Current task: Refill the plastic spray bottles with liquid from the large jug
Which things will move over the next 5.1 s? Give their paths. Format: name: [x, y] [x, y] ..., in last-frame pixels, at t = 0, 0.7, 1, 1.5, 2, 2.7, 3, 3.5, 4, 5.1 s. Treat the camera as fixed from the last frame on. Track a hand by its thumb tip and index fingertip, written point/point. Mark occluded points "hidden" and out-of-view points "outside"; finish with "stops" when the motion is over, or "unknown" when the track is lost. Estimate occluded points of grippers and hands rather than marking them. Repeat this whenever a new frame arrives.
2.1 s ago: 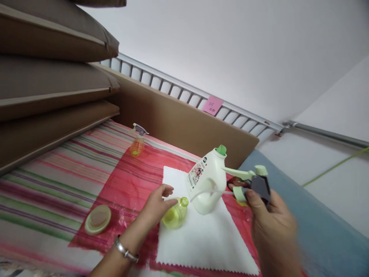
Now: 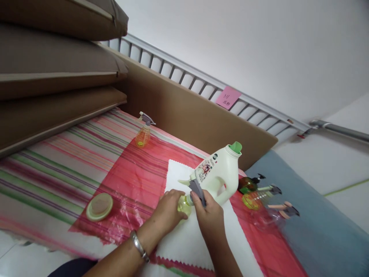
round yellow spray bottle: [183, 206] [186, 202] [184, 202] [184, 205] [184, 204] [186, 204] [186, 205] [184, 212] [186, 211] [181, 214]
left hand: [186, 217]/[186, 193] [191, 202]/[189, 196] [192, 204]/[190, 197] [197, 211]/[196, 196] [197, 208]/[192, 193] [198, 207]/[192, 192] [198, 212]/[194, 196] [197, 204]/[192, 198] [196, 205]/[194, 201] [197, 212]/[201, 205]

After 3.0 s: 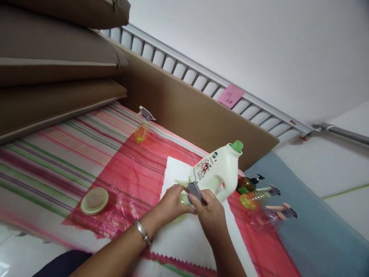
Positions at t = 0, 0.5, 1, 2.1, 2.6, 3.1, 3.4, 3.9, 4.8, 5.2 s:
round yellow spray bottle: [183, 202] [180, 210] [179, 208] [177, 211] [232, 225] [283, 244] [276, 246] [275, 245] hidden hidden
dark gray and green spray head: [194, 190] [193, 191] [191, 191] [193, 192] [272, 217] [316, 241] [302, 238] [299, 237] hidden hidden
left hand: [194, 210]/[191, 194] [193, 202]/[189, 196] [192, 203]/[191, 199] [194, 210]/[198, 203] [188, 202]/[189, 191] [187, 203]/[188, 194] [190, 205]/[189, 195] [192, 206]/[191, 194] [161, 168]/[157, 159] unknown
right hand: [191, 193]/[190, 198] [192, 193]/[190, 197] [192, 196]/[192, 200] [192, 195]/[189, 198] [280, 222]/[271, 217] [322, 241]/[320, 242] [304, 237]/[303, 237] [300, 234]/[301, 235] [160, 128]/[161, 121] [143, 120]/[147, 121]

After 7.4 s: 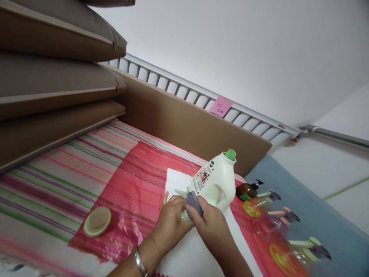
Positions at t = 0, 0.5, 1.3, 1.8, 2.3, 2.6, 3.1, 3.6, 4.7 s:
ribbed yellow spray bottle: [184, 216] [184, 216] [182, 216] [180, 214] [187, 218] [186, 217] [185, 215] [174, 217] [169, 237]
gray and pale green spray head: [193, 202] [194, 202] [192, 200] [191, 210] [204, 215] [203, 212] [202, 211] [194, 208] [183, 188]
left hand: [191, 217]/[191, 216] [195, 224]/[192, 213] [189, 223]/[185, 205] [189, 224]/[188, 211] [194, 229]/[190, 206] [194, 226]/[192, 204] [188, 219]/[187, 204] [186, 220]/[187, 205] [183, 230]/[186, 208]
right hand: [189, 204]/[194, 212] [190, 204]/[196, 212] [186, 210]/[186, 203] [188, 213]/[190, 198] [188, 215]/[188, 199] [187, 212]/[190, 201] [187, 214]/[188, 203] [186, 215]/[187, 199] [181, 194]/[183, 196]

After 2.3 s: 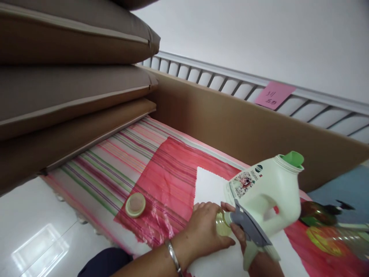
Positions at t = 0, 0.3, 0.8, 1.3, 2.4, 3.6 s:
ribbed yellow spray bottle: [222, 225] [221, 223] [221, 220] [214, 222] [212, 245] [210, 203]
gray and pale green spray head: [248, 229] [246, 225] [245, 223] [234, 216] [219, 190] [188, 176]
left hand: [233, 241]/[228, 212] [234, 237]/[230, 211] [226, 227]/[225, 210] [224, 228]/[224, 211] [223, 239]/[226, 214] [219, 210]/[211, 189]
right hand: [226, 222]/[225, 205] [225, 219]/[227, 207] [225, 221]/[226, 209] [226, 223]/[228, 205] [220, 198]/[221, 200] [276, 199]/[279, 207]

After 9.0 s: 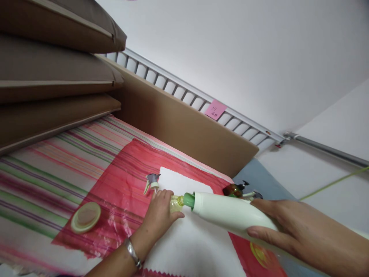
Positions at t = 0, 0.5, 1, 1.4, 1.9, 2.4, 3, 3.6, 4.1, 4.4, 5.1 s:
ribbed yellow spray bottle: [175, 205] [175, 205] [175, 205] [175, 205] [175, 204] [174, 202] [170, 202] [172, 208] [206, 265] outside outside
gray and pale green spray head: [152, 181] [152, 181] [152, 181] [152, 181] [152, 181] [152, 181] [152, 181] [152, 181] [152, 181] [164, 209] [223, 202]
large white jug with green spout: [239, 216] [239, 217] [238, 216] [238, 216] [238, 216] [233, 227] [221, 190] [206, 183] [212, 185] stops
left hand: [182, 214]/[175, 198] [182, 215]/[175, 198] [182, 215]/[175, 198] [182, 215]/[174, 197] [182, 215]/[175, 196] [180, 212]/[176, 195] [175, 205]/[171, 191] [174, 214]/[174, 193] outside/[197, 229] outside outside/[219, 264]
right hand: [246, 224]/[257, 226] [246, 223]/[254, 224] [246, 223]/[258, 224] [246, 224]/[258, 225] [245, 226]/[256, 226] [245, 235]/[247, 236] [238, 193]/[233, 199] [212, 195]/[212, 194] [222, 218]/[207, 212] [262, 263]/[222, 232] [280, 242]/[266, 228]

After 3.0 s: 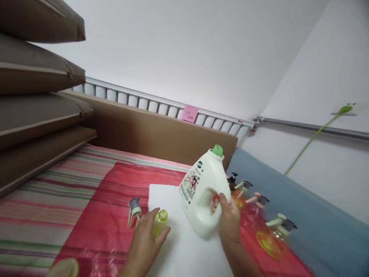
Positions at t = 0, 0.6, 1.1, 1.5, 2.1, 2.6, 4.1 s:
ribbed yellow spray bottle: [160, 224] [163, 230] outside outside outside outside outside
gray and pale green spray head: [134, 208] [134, 208] [134, 208] [155, 234] [215, 203] [224, 221] [177, 226]
large white jug with green spout: [205, 193] [193, 189] [199, 189] stops
left hand: [166, 226]/[160, 211] [167, 236]/[163, 212] outside/[187, 248] outside outside outside/[189, 254] outside/[193, 250]
right hand: [220, 192]/[219, 199] [200, 201]/[202, 200] [210, 225]/[197, 222] [247, 265]/[207, 243] [264, 232]/[251, 221] [298, 271]/[289, 244] [212, 263]/[207, 249]

